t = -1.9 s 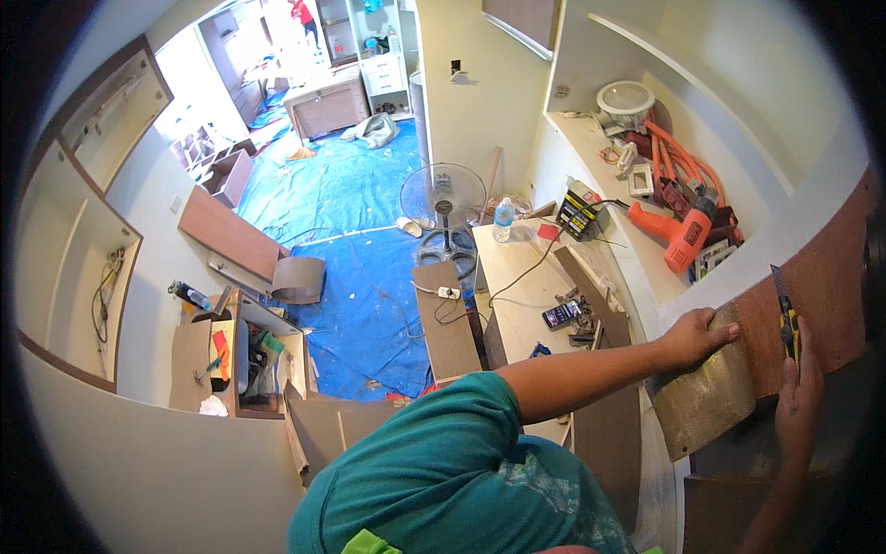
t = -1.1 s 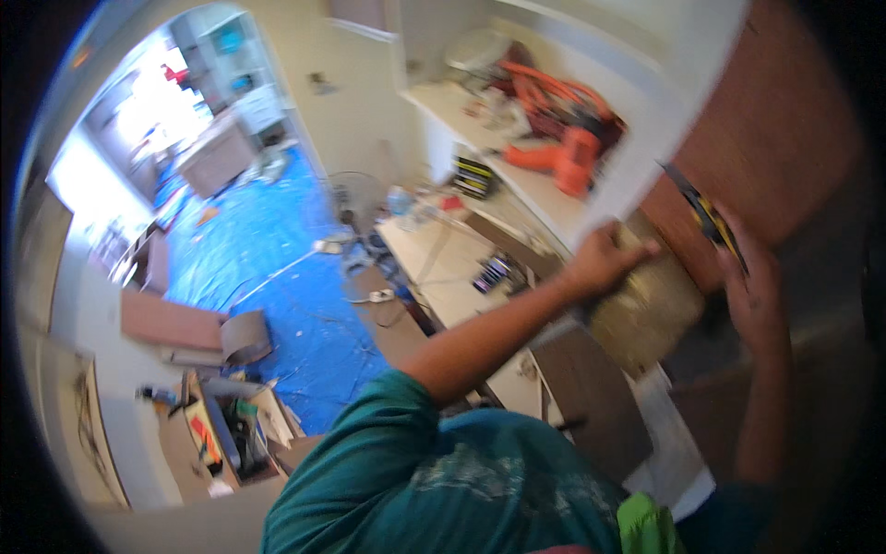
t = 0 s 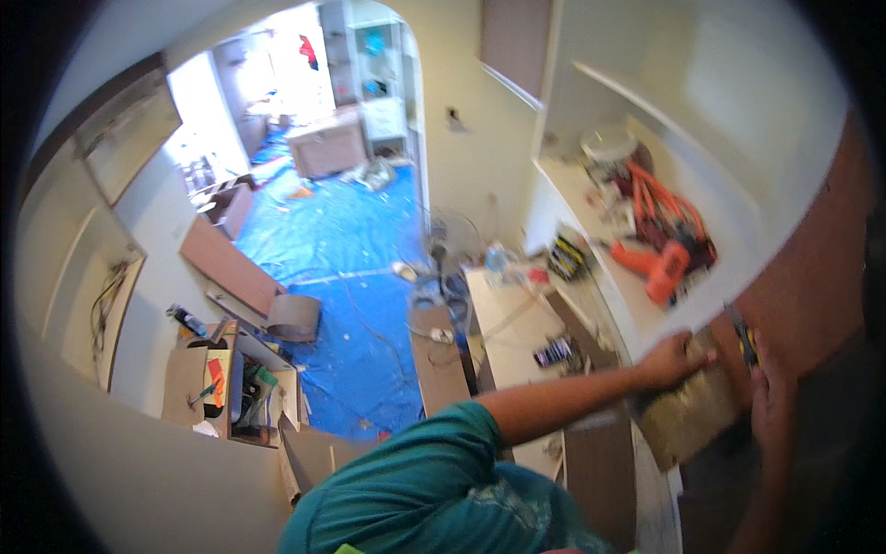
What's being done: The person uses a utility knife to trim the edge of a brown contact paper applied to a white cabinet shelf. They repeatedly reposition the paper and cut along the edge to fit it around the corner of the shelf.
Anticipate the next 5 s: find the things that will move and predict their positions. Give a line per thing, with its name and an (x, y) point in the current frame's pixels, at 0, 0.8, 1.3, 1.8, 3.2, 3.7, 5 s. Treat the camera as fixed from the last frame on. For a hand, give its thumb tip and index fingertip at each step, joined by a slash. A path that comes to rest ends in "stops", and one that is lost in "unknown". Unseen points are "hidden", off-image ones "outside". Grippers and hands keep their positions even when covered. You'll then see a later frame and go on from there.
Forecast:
yellow and black utility knife: (745, 342) (725, 343) (747, 373) (718, 345) (712, 431) (710, 430) (741, 455)
brown contact paper sheet: (688, 411) (687, 411) (685, 417) (679, 408) (679, 393) (677, 394) (678, 409)
left hand: (712, 357)/(686, 352) (711, 356)/(683, 358) (704, 366)/(679, 367) (692, 361)/(664, 364) (717, 336)/(683, 327) (713, 343)/(685, 332) (713, 354)/(686, 343)
right hand: (760, 372)/(760, 337) (744, 375)/(740, 338) (762, 402)/(761, 364) (740, 373)/(729, 338) (698, 417)/(713, 411) (695, 418)/(711, 411) (729, 440)/(736, 441)

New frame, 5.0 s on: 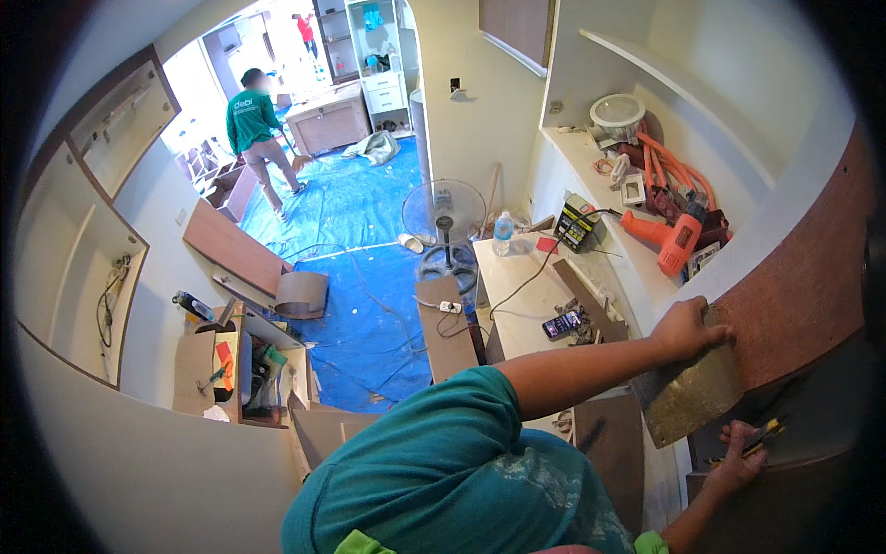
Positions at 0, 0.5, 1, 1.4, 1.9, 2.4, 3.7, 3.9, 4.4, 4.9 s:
yellow and black utility knife: (750, 442) (766, 450) (782, 433) (790, 364) (742, 338) (743, 364) (755, 384) (742, 345) (732, 351) (766, 417)
left hand: (727, 334)/(700, 321) (730, 332)/(702, 316) (730, 330)/(701, 317) (716, 328)/(688, 318) (716, 333)/(688, 333) (712, 333)/(683, 336) (701, 344)/(672, 351) (701, 346)/(676, 353) (701, 345)/(673, 352) (697, 347)/(668, 349)
right hand: (740, 425)/(746, 427) (764, 433)/(767, 434) (781, 435)/(785, 423) (780, 393)/(791, 372) (755, 374)/(755, 339) (758, 399)/(758, 367) (771, 415)/(769, 373) (757, 388)/(755, 346) (751, 391)/(746, 347) (770, 453)/(781, 411)

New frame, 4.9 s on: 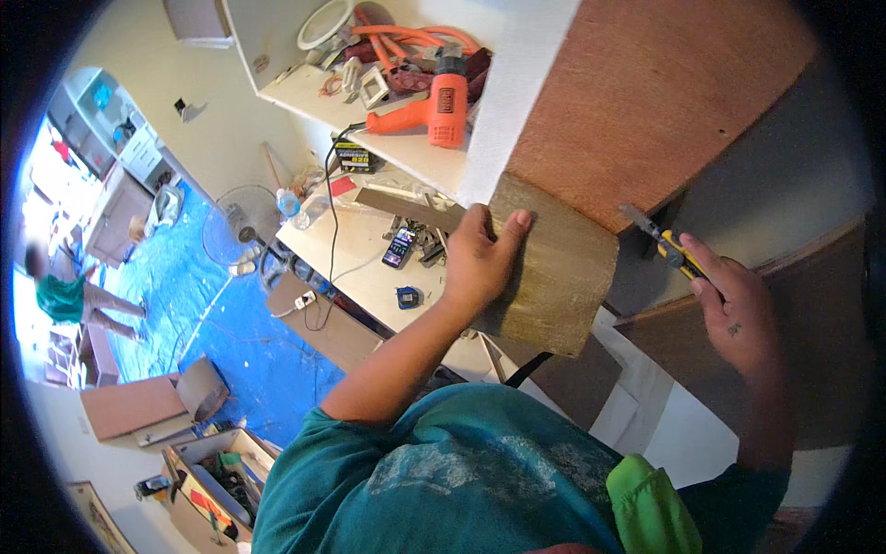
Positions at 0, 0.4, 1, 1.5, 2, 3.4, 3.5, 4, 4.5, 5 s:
yellow and black utility knife: (670, 251) (715, 287) (667, 279) (611, 241) (643, 300) (575, 301) (579, 302) (666, 249) (553, 185) (644, 247)
brown contact paper sheet: (551, 271) (572, 263) (519, 231) (506, 228) (498, 218) (527, 256) (527, 258) (551, 271) stops
left hand: (524, 216)/(491, 236) (571, 208)/(560, 174) (547, 296)/(584, 258) (534, 298)/(572, 271) (521, 295)/(553, 272) (525, 180)/(477, 190) (522, 183)/(479, 196) (527, 200)/(496, 229) (531, 202)/(503, 232) (527, 208)/(496, 237)
right hand: (701, 287)/(688, 236) (715, 317)/(723, 286) (667, 304)/(671, 277) (632, 271)/(636, 260) (659, 329)/(658, 306) (541, 296)/(541, 294) (545, 300)/(549, 301) (662, 276)/(663, 249) (597, 211)/(570, 171) (683, 270)/(656, 231)

